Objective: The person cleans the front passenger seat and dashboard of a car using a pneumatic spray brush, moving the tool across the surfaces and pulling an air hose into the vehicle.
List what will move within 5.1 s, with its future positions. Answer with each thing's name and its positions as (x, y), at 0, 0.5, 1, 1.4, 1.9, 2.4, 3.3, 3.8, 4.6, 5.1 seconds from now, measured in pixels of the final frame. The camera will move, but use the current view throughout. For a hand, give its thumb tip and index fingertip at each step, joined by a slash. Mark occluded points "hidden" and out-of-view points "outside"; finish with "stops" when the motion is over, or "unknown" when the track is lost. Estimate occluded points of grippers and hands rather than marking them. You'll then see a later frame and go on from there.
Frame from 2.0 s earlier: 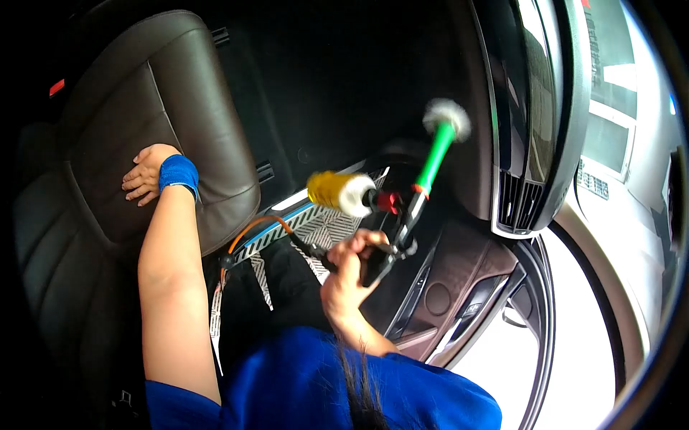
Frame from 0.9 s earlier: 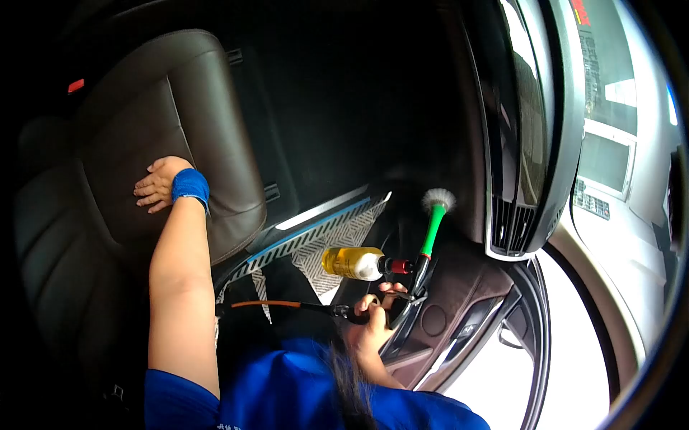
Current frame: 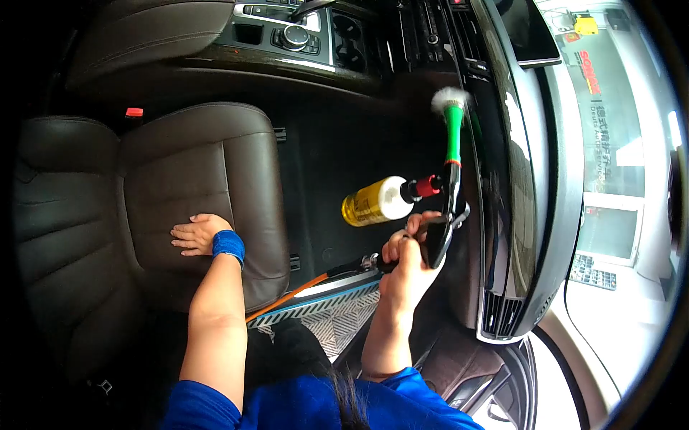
pneumatic spray brush gun with green nozzle and bottle: (448, 191) (430, 168) (407, 170) (412, 170) (414, 169) (393, 163) (251, 148) (107, 127) (127, 126) (344, 145)
orange air hose: (289, 297) (297, 282) (323, 251) (344, 245) (346, 245) (322, 248) (279, 252) (197, 266) (211, 257) (307, 280)
right hand: (403, 240)/(428, 212) (400, 204)/(414, 187) (402, 173)/(407, 170) (413, 162)/(426, 161) (421, 162)/(428, 161) (387, 191)/(394, 181) (275, 184)/(267, 163) (134, 156)/(122, 127) (151, 160)/(144, 129) (344, 166)/(350, 154)

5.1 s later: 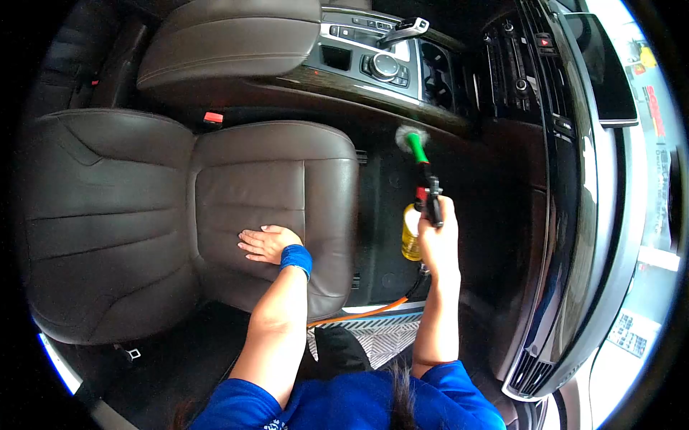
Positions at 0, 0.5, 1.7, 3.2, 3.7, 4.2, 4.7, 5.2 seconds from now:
pneumatic spray brush gun with green nozzle and bottle: (426, 191) (453, 197) (364, 4) outside (104, 68) (157, 36) (244, 42) (205, 99)
orange air hose: (366, 313) (379, 303) (342, 248) (297, 262) (191, 248) (207, 270) (243, 292) (234, 316)
right hand: (423, 212)/(430, 201) (448, 228)/(451, 214) outside/(372, 6) outside (97, 44)/(117, 49) (151, 24)/(174, 36) (255, 30)/(267, 51) (215, 103)/(236, 116)

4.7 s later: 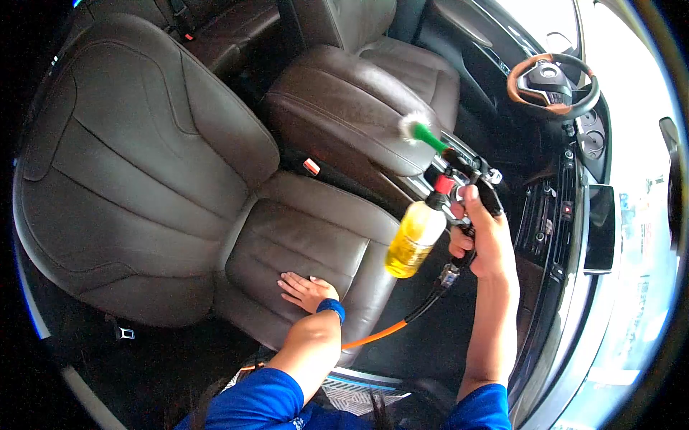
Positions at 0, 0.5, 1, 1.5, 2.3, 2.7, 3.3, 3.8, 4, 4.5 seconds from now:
pneumatic spray brush gun with green nozzle and bottle: (448, 181) (417, 205) (440, 208) (479, 231) (486, 224) (486, 214) (504, 234) (499, 230) (503, 236) (513, 234)
orange air hose: (377, 335) (386, 350) (412, 345) (426, 365) (436, 357) (445, 353) (439, 350) (430, 339) (429, 346) (426, 335)
right hand: (466, 186)/(455, 194) (436, 222)/(424, 225) (457, 227)/(445, 229) (507, 244)/(488, 236) (503, 228)/(489, 229) (501, 207)/(491, 214) (523, 241)/(507, 241) (506, 235)/(496, 241) (508, 243)/(501, 251) (523, 237)/(512, 241)

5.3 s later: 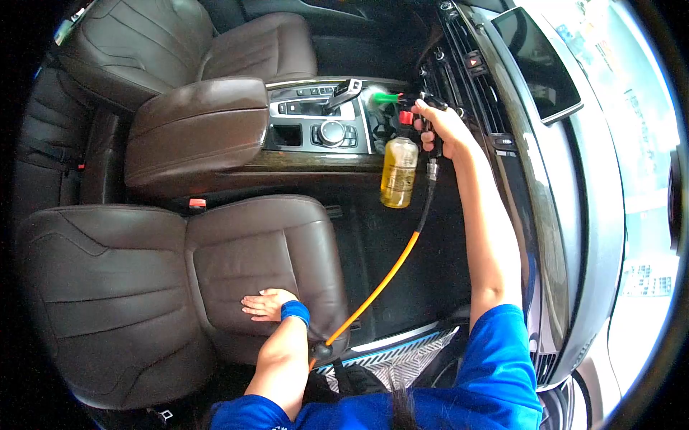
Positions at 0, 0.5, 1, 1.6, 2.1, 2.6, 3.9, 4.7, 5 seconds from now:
pneumatic spray brush gun with green nozzle and bottle: (407, 118) (411, 138) (422, 128) (429, 150) (411, 142) (404, 133) (416, 172) (366, 204) (351, 187)
orange air hose: (379, 288) (387, 306) (370, 293) (380, 311) (380, 304) (377, 291) (383, 337) (349, 355) (325, 340)
right hand: (418, 102)/(414, 113) (426, 125)/(423, 137) (436, 118)/(431, 131) (443, 139)/(441, 149) (427, 131)/(422, 143) (409, 107)/(411, 125) (443, 171)/(430, 173) (386, 225)/(382, 220) (359, 205)/(357, 198)

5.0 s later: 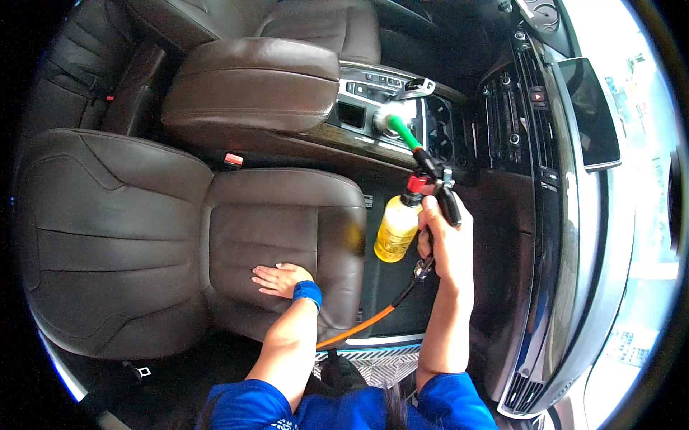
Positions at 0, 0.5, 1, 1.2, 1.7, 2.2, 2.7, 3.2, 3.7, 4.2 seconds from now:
pneumatic spray brush gun with green nozzle and bottle: (422, 181) (443, 233) (431, 369) (426, 394) (431, 428) outside outside outside outside outside
orange air hose: (360, 327) (357, 349) (340, 424) outside outside outside outside outside hidden hidden
left hand: (276, 265)/(257, 266) (277, 265)/(257, 267) (288, 268)/(274, 260) (391, 374)/(400, 367) outside/(381, 414) outside outside outside outside outside
right hand: (427, 199)/(423, 192) (443, 254)/(440, 245) (434, 394)/(431, 378) (421, 422)/(428, 399) outside outside outside outside outside outside

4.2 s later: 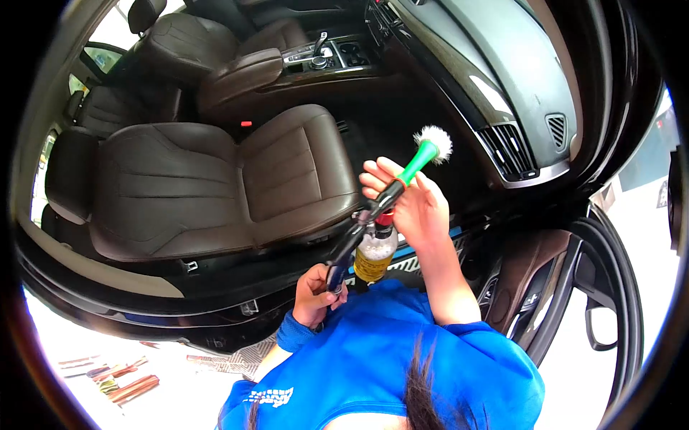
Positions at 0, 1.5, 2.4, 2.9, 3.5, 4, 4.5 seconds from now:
pneumatic spray brush gun with green nozzle and bottle: (381, 209) (376, 229) (377, 203) (380, 198) (428, 190) (366, 182) (327, 253)
orange air hose: hidden (282, 354) (230, 347) (242, 344) (237, 400) hidden (194, 305)
left hand: (334, 296)/(333, 283) (359, 283)/(360, 271) (302, 346)/(312, 347) (251, 344)/(264, 331) outside outside (420, 261)/(418, 260)
right hand: (420, 168)/(384, 159) (411, 172)/(388, 168) (399, 192)/(406, 210) (432, 195)/(404, 199) (424, 183)/(412, 177) (386, 188)/(380, 186) (373, 276)/(356, 258)

